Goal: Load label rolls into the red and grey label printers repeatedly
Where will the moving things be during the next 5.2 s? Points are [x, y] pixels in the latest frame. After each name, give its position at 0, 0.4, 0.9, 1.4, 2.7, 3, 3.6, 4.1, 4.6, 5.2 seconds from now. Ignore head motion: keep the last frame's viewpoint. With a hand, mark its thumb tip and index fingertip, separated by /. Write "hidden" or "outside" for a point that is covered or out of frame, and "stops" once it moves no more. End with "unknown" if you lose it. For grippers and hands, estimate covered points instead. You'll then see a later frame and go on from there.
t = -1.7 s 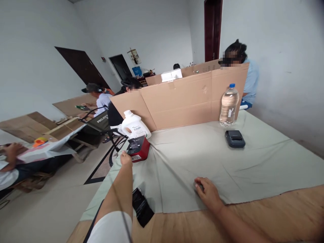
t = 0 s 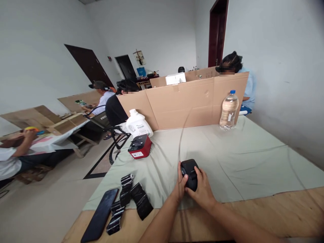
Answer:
grey label printer: [190, 173] [190, 178] [192, 178] [193, 180] [193, 185] [194, 186] [194, 184] stops
wide black label roll: [141, 200] [141, 200] [141, 200] [141, 200] [141, 200] [141, 200] [141, 200] [141, 200] [178, 207] [196, 185]
small white label roll: hidden hidden hidden hidden [193, 177] [192, 175] [140, 198] [135, 201] [131, 204] [131, 204]
left hand: [186, 174]/[181, 163] [188, 181]/[181, 163] [185, 174]/[184, 164] [185, 174]/[185, 165] [189, 184]/[189, 173] [188, 174]/[190, 173] [137, 199]/[137, 197] [134, 198]/[136, 194] [172, 203]/[177, 189] [194, 181]/[199, 173]
right hand: [189, 186]/[195, 168] [192, 179]/[197, 164] [193, 180]/[197, 163] [198, 179]/[196, 163] [200, 170]/[199, 172] stops

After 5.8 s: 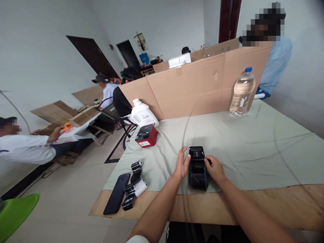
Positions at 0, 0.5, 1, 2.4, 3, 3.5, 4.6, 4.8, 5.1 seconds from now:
grey label printer: [198, 171] [198, 173] [198, 173] [240, 125] [248, 128] stops
red label printer: [146, 136] [146, 136] [146, 136] [146, 136] [146, 136] [148, 135] [192, 161] [192, 163] [191, 165]
left hand: [189, 155]/[188, 148] [192, 164]/[189, 157] [192, 165]/[192, 158] [190, 169]/[192, 169] [180, 154]/[179, 150] [150, 132]/[143, 133] [197, 165]/[186, 159] [201, 176]/[189, 168] [169, 163]/[173, 160]
right hand: [205, 159]/[204, 161] [204, 160]/[204, 157] [200, 167]/[198, 156] [234, 129]/[242, 120] [220, 157]/[220, 148] [219, 161]/[219, 156] [220, 160]/[219, 155] [220, 160]/[219, 155] [216, 162]/[215, 154]

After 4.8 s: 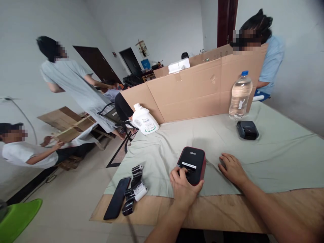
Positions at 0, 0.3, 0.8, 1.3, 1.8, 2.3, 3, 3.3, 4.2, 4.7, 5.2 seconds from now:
red label printer: [191, 166] [190, 169] [194, 172] stops
black label roll with white core: [137, 172] [137, 172] [137, 172] [137, 172] [137, 172] [137, 172] [137, 172] [137, 172] [136, 167] [185, 190] [197, 167]
black label roll with loose strip: hidden hidden hidden hidden [188, 176] [188, 176] [188, 170] [162, 180] [149, 176] stops
left hand: [200, 180]/[188, 172] [169, 167]/[173, 164] [179, 167]/[182, 158] [181, 178]/[183, 158] [182, 178]/[179, 155] [183, 165]/[183, 159] [194, 171]/[196, 162] [164, 173]/[168, 164] [136, 168]/[137, 162] [183, 201]/[195, 187] [197, 171]/[200, 164]
right hand: [220, 164]/[219, 158] [216, 165]/[214, 157] [205, 173]/[207, 158] [197, 182]/[197, 183] [197, 185]/[198, 170] [213, 162]/[214, 158] [212, 163]/[212, 159] [210, 164]/[211, 159] [209, 165]/[210, 160] stops

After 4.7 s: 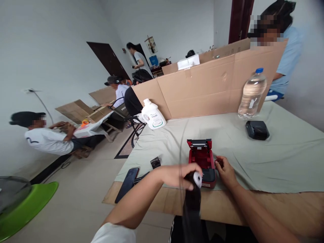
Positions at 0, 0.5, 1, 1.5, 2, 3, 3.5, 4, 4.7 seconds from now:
red label printer: [202, 164] [202, 164] [203, 165] [202, 166] [201, 166] [196, 165] [161, 130] [159, 130] [159, 130]
black label roll with white core: [194, 181] [204, 163] [201, 166] hidden hidden hidden hidden hidden hidden
left hand: [192, 190]/[203, 179] [203, 166]/[206, 160] [195, 144]/[194, 137] [186, 167]/[194, 162] [186, 166]/[193, 162] [182, 167]/[184, 158] [155, 128]/[157, 128] [152, 132]/[152, 131] [193, 156]/[194, 158]
right hand: [215, 161]/[216, 157] [216, 161]/[215, 158] [216, 160]/[215, 158] [219, 167]/[217, 157] [211, 176]/[207, 166] [211, 168]/[207, 161] [206, 171]/[202, 170] [206, 171]/[202, 170] [220, 154]/[218, 151]

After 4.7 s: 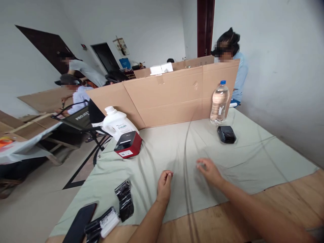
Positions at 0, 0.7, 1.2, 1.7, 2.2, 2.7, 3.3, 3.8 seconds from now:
grey label printer: [226, 134] [203, 144] [174, 181] [178, 180] [180, 178] [180, 181] [183, 185] [183, 185]
left hand: [170, 172]/[172, 175] [173, 174]/[173, 171] [174, 183]/[168, 163] [173, 178]/[170, 164] [173, 177]/[172, 165] [174, 178]/[174, 167] [175, 180]/[178, 172] [171, 176]/[174, 174]
right hand: [198, 165]/[196, 162] [202, 149]/[209, 138] [184, 176]/[187, 163] [181, 180]/[185, 163] [184, 177]/[186, 163] [186, 170]/[185, 166] [189, 166]/[190, 173] [189, 166]/[190, 171]

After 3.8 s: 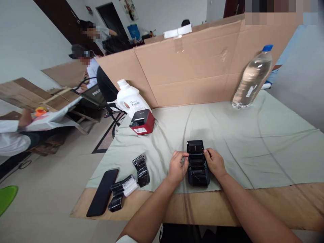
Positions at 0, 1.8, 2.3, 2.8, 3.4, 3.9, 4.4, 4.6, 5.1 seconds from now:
wide black label roll: [198, 168] [120, 230] [121, 235] [123, 231] stops
small white label roll: [130, 186] hidden hidden hidden [184, 161] [201, 162] [200, 160] stops
left hand: [186, 157]/[189, 156] [132, 202]/[138, 193] [133, 193]/[135, 189] [130, 175]/[133, 171] [178, 156]/[183, 154] [198, 165]/[204, 164] [196, 164]/[199, 164] [196, 162]/[199, 162] [200, 161]/[202, 158]

